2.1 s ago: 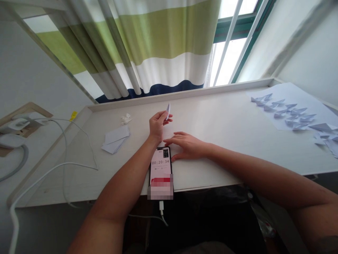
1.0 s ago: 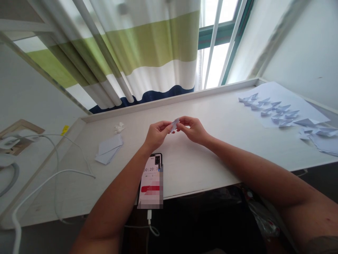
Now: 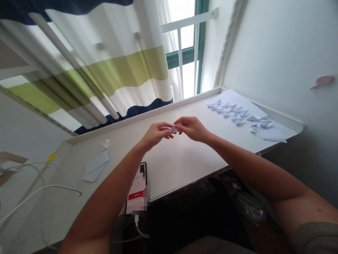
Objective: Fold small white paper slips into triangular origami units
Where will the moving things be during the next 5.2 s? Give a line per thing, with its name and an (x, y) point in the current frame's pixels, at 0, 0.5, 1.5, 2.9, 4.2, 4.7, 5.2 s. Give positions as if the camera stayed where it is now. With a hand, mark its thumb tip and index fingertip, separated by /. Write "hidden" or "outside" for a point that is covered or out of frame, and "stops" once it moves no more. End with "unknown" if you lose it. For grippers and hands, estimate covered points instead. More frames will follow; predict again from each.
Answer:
folded white paper origami unit: (174, 129) (272, 125) hidden hidden (249, 132) stops
small white paper slip: (97, 162) (97, 162) (97, 162) (86, 152) (154, 138) stops
left hand: (176, 130)/(175, 129) (258, 129)/(253, 128) (188, 124)/(189, 123) (85, 165)/(82, 161) (152, 138)/(150, 132) (153, 137)/(152, 138) (152, 136)/(152, 143)
right hand: (173, 126)/(174, 128) (253, 122)/(252, 125) (240, 118)/(239, 116) (94, 147)/(92, 147) (151, 135)/(155, 135) (151, 134)/(156, 137) (152, 131)/(156, 137)

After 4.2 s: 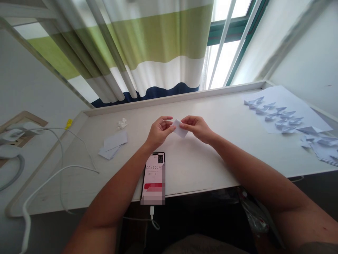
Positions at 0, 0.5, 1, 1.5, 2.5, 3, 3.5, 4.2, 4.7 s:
left hand: (177, 127)/(174, 120) (178, 127)/(176, 128) (177, 126)/(175, 133) (179, 127)/(175, 130) (178, 125)/(175, 132) (181, 130)/(173, 138) (180, 127)/(176, 131) (178, 130)/(177, 127) (179, 130)/(177, 127)
right hand: (179, 125)/(180, 125) (180, 124)/(181, 127) (181, 120)/(181, 128) (181, 121)/(183, 131) (177, 127)/(182, 139) (180, 126)/(184, 136) (179, 129)/(178, 132) (179, 129)/(177, 126) (179, 129)/(179, 129)

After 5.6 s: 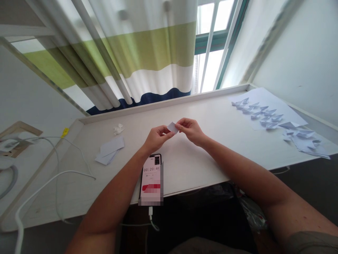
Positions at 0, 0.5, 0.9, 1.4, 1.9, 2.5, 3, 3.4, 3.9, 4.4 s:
left hand: (176, 133)/(173, 134) (175, 132)/(174, 136) (172, 129)/(171, 135) (177, 134)/(173, 140) (172, 128)/(169, 128) (172, 128)/(170, 130) (174, 130)/(172, 129) stops
right hand: (174, 125)/(177, 128) (175, 124)/(177, 129) (171, 129)/(178, 137) (173, 127)/(178, 138) (169, 136)/(171, 131) (170, 134)/(170, 135) (172, 129)/(175, 133) (171, 130)/(172, 129) stops

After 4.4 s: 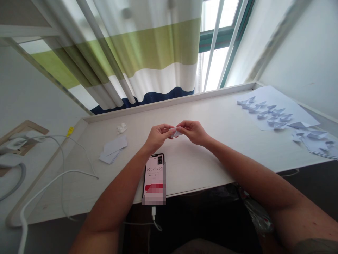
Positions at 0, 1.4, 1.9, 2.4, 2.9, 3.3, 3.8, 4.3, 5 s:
right hand: (175, 129)/(176, 131) (173, 131)/(176, 134) (173, 134)/(177, 137) (176, 130)/(180, 133) (176, 130)/(175, 132) (174, 129)/(178, 128) (176, 129)/(178, 122) (176, 128)/(179, 131) (179, 121)/(178, 132)

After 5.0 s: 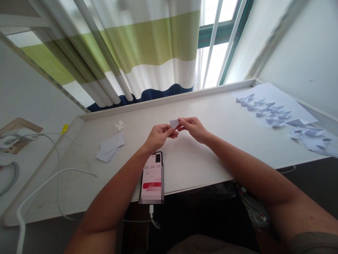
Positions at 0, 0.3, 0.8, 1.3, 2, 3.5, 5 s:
left hand: (179, 128)/(177, 131) (177, 125)/(178, 131) (180, 131)/(178, 134) (178, 128)/(177, 134) (175, 124)/(174, 127) (176, 126)/(172, 123) (177, 129)/(175, 125)
right hand: (177, 118)/(176, 129) (173, 123)/(178, 130) (175, 124)/(180, 132) (172, 125)/(178, 131) (171, 126)/(174, 129) (172, 128)/(178, 126) (175, 124)/(178, 127)

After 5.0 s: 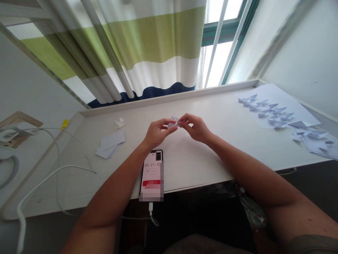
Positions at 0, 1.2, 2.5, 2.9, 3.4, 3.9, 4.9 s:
left hand: (179, 128)/(177, 123) (177, 127)/(175, 125) (176, 125)/(169, 126) (177, 125)/(172, 124) (178, 125)/(176, 127) (176, 123)/(174, 126) (178, 126)/(176, 121)

